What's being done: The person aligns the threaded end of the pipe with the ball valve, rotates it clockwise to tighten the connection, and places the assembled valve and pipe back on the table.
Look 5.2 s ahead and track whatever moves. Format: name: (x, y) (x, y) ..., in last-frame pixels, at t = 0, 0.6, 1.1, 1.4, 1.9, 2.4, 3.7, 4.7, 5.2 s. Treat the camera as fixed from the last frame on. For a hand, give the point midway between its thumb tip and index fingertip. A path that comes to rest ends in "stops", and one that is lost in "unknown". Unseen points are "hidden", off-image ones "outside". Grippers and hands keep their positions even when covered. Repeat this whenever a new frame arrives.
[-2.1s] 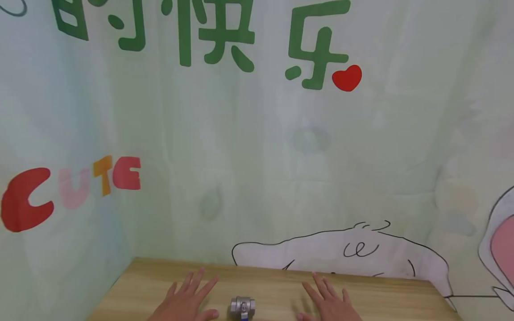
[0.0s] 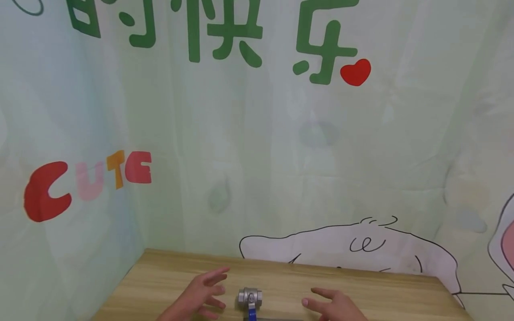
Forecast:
steel ball valve with blue handle: (251, 299) (251, 299) (251, 299) (251, 298) (251, 297) (252, 297) (253, 300) (252, 283) (248, 279)
threaded steel pipe: (279, 320) (279, 320) (279, 320) (279, 320) (278, 320) (278, 320) (288, 314) (296, 286) (294, 278)
left hand: (218, 275) (228, 283) (234, 290) (237, 292) (242, 294) (242, 295) (242, 295) (242, 278) (239, 273)
right hand: (297, 294) (291, 305) (287, 316) (283, 318) (283, 320) outside (290, 310) (302, 279) (299, 272)

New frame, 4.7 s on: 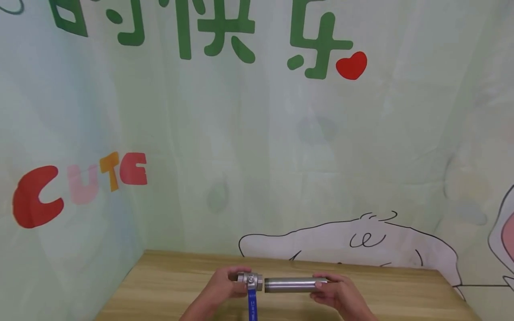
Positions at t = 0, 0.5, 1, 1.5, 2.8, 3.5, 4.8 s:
right hand: (302, 278) (299, 271) (296, 269) (294, 274) (295, 276) (296, 277) (295, 281)

